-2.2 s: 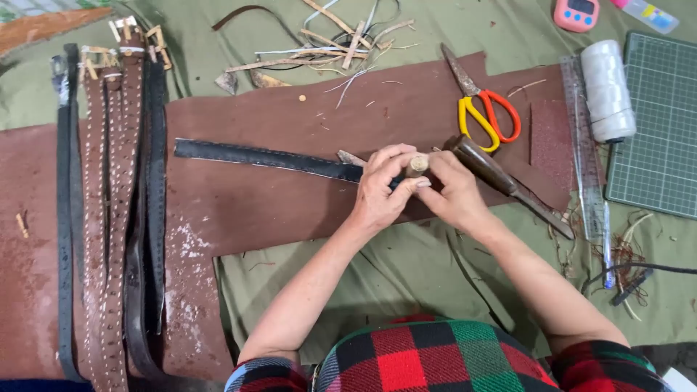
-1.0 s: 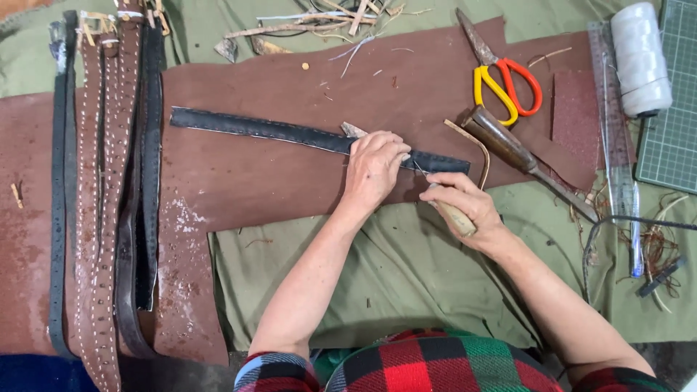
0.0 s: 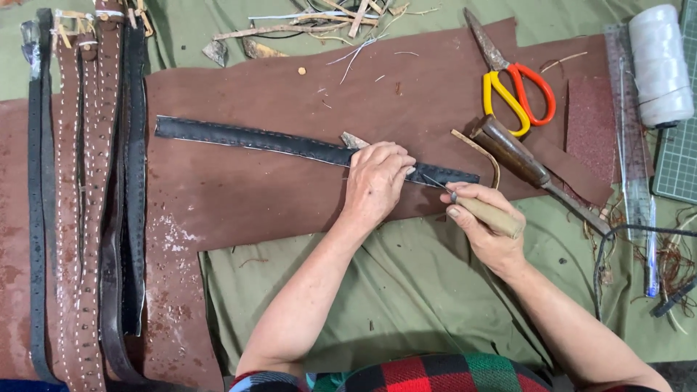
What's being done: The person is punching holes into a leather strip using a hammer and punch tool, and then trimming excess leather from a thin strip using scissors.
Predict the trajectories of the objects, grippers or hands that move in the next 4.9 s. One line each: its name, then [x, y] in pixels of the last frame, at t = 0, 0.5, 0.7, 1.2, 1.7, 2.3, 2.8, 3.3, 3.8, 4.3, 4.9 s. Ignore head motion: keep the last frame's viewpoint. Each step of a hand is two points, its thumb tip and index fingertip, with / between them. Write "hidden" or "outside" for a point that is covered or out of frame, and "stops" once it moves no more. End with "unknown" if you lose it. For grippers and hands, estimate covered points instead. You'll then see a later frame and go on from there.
wooden-handled awl punch: [479, 211] [481, 211] [480, 212] [481, 212] [480, 210] [446, 139] [440, 139] [429, 142] [432, 153] [427, 143] [449, 155]
rusty metal bar hammer: [531, 171] [531, 171] [531, 171] [531, 171] [531, 171] [531, 171] [531, 171] [528, 166] [504, 156] [541, 119] [536, 166]
left hand: [408, 169]/[412, 163] [410, 168]/[414, 163] [411, 169]/[414, 164] [410, 169]/[414, 164] [411, 168]/[414, 163] [405, 167]/[414, 161] [451, 157]/[440, 122] [443, 159]/[434, 133] [446, 161]/[435, 151] [440, 161]/[432, 135] [442, 173]/[436, 140]
right hand: [449, 208]/[461, 194] [443, 209]/[454, 194] [444, 209]/[454, 193] [441, 208]/[453, 190] [441, 205]/[453, 189] [422, 161]/[423, 149] [437, 157]/[436, 156] [513, 172]/[533, 144] [475, 172]/[474, 120] [512, 128]/[530, 75] [426, 173]/[423, 162]

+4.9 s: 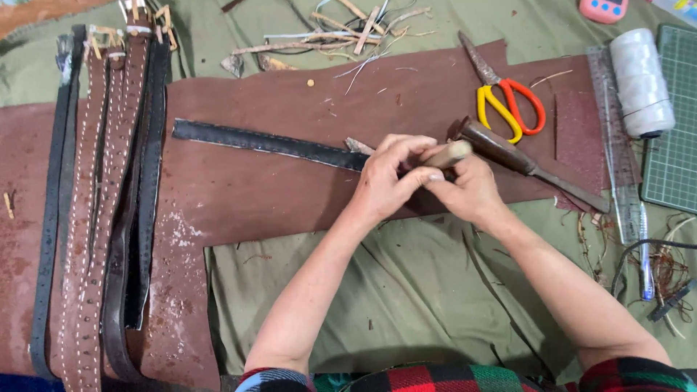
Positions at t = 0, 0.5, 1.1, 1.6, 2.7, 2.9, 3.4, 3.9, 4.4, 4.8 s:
wooden-handled awl punch: [444, 156] [484, 150] [517, 140] [492, 147] [432, 160] [434, 154] [430, 148] [427, 154] [423, 147] [422, 146]
rusty metal bar hammer: [523, 163] [523, 163] [523, 163] [523, 163] [523, 163] [523, 163] [514, 158] [490, 159] [512, 119] [520, 174]
left hand: [438, 171]/[433, 139] [406, 174]/[410, 170] [406, 174]/[410, 169] [408, 173]/[410, 169] [420, 150]/[436, 127] [443, 167]/[447, 136] [442, 164]/[442, 145] [433, 163]/[417, 168] [435, 162]/[434, 144] [436, 161]/[432, 141]
right hand: [424, 175]/[421, 164] [448, 159]/[453, 150] [485, 141]/[489, 139] [456, 150]/[458, 146] [412, 178]/[425, 167] [425, 171]/[433, 169] [499, 165]/[506, 135] [452, 169]/[449, 120] [497, 126]/[512, 68] [464, 165]/[470, 129]

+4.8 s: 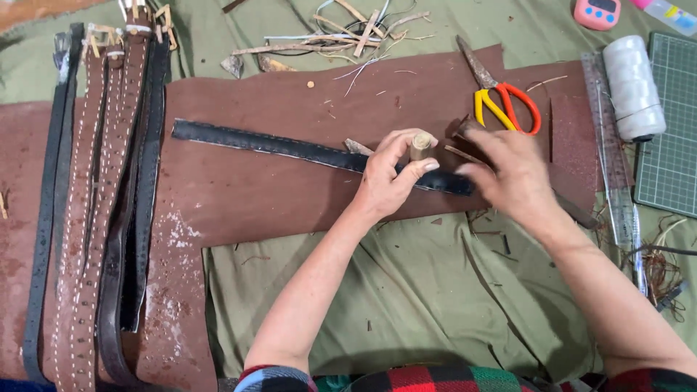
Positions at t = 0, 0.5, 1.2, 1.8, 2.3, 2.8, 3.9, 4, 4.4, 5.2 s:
wooden-handled awl punch: [420, 147] [466, 169] [528, 150] [492, 163] [489, 162] [445, 150] [435, 156] [440, 158] [430, 147] [481, 169]
rusty metal bar hammer: [517, 174] [490, 119] [490, 119] [490, 119] [490, 119] [490, 119] [521, 152] [548, 103] [510, 144] [485, 132]
left hand: [435, 162]/[431, 143] [407, 170]/[411, 163] [405, 167]/[408, 166] [404, 172]/[409, 169] [404, 173]/[409, 169] [453, 175]/[447, 125] [441, 167]/[436, 157] [447, 170]/[448, 148] [438, 164]/[437, 145] [409, 175]/[413, 172]
right hand: [461, 167]/[467, 131] [437, 178]/[440, 158] [490, 160]/[496, 145] [455, 166]/[460, 156] [450, 167]/[457, 156] [424, 171]/[428, 165] [465, 167]/[455, 114] [529, 136]/[560, 66] [495, 153]/[505, 115] [444, 178]/[449, 162]

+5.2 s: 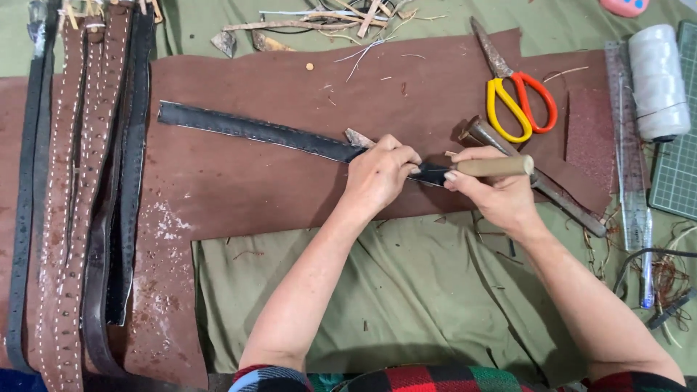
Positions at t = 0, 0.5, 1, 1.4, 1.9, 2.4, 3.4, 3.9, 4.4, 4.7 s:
wooden-handled awl punch: [490, 167] [526, 159] [501, 164] [499, 163] [500, 165] [498, 164] [451, 154] [447, 157] [440, 152] [437, 154]
rusty metal bar hammer: [530, 176] [530, 176] [530, 176] [530, 176] [530, 176] [530, 176] [517, 163] [538, 160] [543, 130] [516, 167]
left hand: [412, 169]/[417, 165] [412, 166]/[415, 165] [408, 170]/[415, 167] [410, 169]/[415, 166] [409, 169]/[415, 166] [410, 169]/[415, 166] [458, 170]/[456, 145] [450, 170]/[455, 150] [448, 168]/[449, 144] [446, 171]/[445, 149]
right hand: [449, 175]/[455, 157] [484, 174]/[487, 157] [455, 172]/[464, 156] [453, 171]/[463, 155] [455, 170]/[465, 155] [455, 169]/[465, 156] [505, 173]/[515, 145] [529, 169]/[522, 132] [523, 142]/[544, 90] [514, 161]/[519, 142]

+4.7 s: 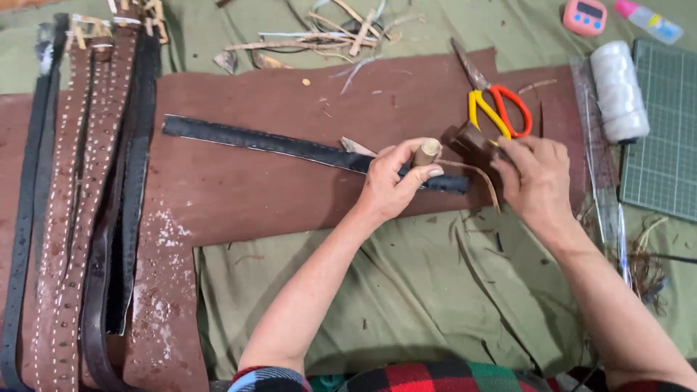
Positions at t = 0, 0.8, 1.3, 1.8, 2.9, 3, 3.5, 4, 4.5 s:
wooden-handled awl punch: [427, 152] [423, 168] [414, 156] [416, 160] [431, 157] [428, 157] [430, 153] [433, 154] [451, 165]
rusty metal bar hammer: [499, 163] [514, 173] stops
thin bent tan leather strip: [480, 172] [444, 77] [311, 78] stops
black leather strip: [317, 154] [317, 154] [317, 154] [317, 154] [324, 152] [322, 152] [323, 151] [323, 149] [332, 150]
left hand: [436, 168]/[434, 148] [437, 178]/[432, 161] [432, 173]/[429, 158] [432, 171]/[425, 156] [440, 171]/[427, 145] [438, 172]/[428, 146] [437, 170]/[429, 142] [257, 63]/[260, 58] [142, 49]/[120, 32]
right hand: [498, 160]/[501, 142] [453, 88]/[454, 78] [315, 68]/[309, 64] [438, 182]/[424, 145] [427, 173]/[429, 172] [424, 174]/[427, 172] [426, 175]/[423, 172] [410, 173]/[410, 170] [425, 184]/[421, 177]

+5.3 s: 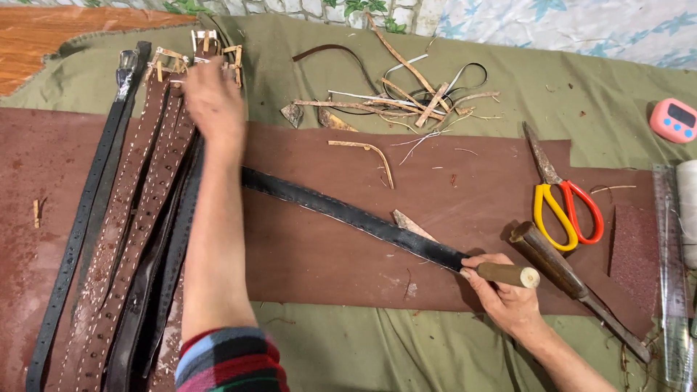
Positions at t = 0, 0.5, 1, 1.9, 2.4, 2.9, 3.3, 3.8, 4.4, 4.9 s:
wooden-handled awl punch: [506, 274] [510, 276] [520, 277] [514, 273] [511, 267] [513, 296] stops
scissors with yellow and red handles: [558, 188] [558, 188] [558, 188] [558, 188] [558, 188] [542, 177] [566, 172] [528, 297] [525, 317] [525, 315]
thin bent tan leather strip: [374, 148] [374, 148] [374, 148] [411, 165] [451, 198] [453, 213] [480, 196] [453, 196] [449, 214] [455, 224]
black leather strip: [381, 229] [380, 240] [412, 272] [441, 319] [430, 321] outside stops
left hand: [221, 71]/[218, 58] [441, 258]/[446, 247] [373, 149]/[379, 144] [409, 174]/[411, 168] [454, 223]/[447, 202] [458, 233]/[454, 219] [482, 212]/[475, 188] [460, 210]/[450, 190] [460, 233]/[451, 220] [469, 243]/[462, 228]
right hand: [467, 275]/[467, 266] [462, 267]/[461, 259] [461, 269]/[482, 285] [473, 263]/[475, 258] [473, 257]/[474, 254] [543, 211]/[553, 190] [566, 208]/[588, 181] [513, 325]/[536, 272] [484, 343]/[539, 277] [481, 340]/[536, 280]

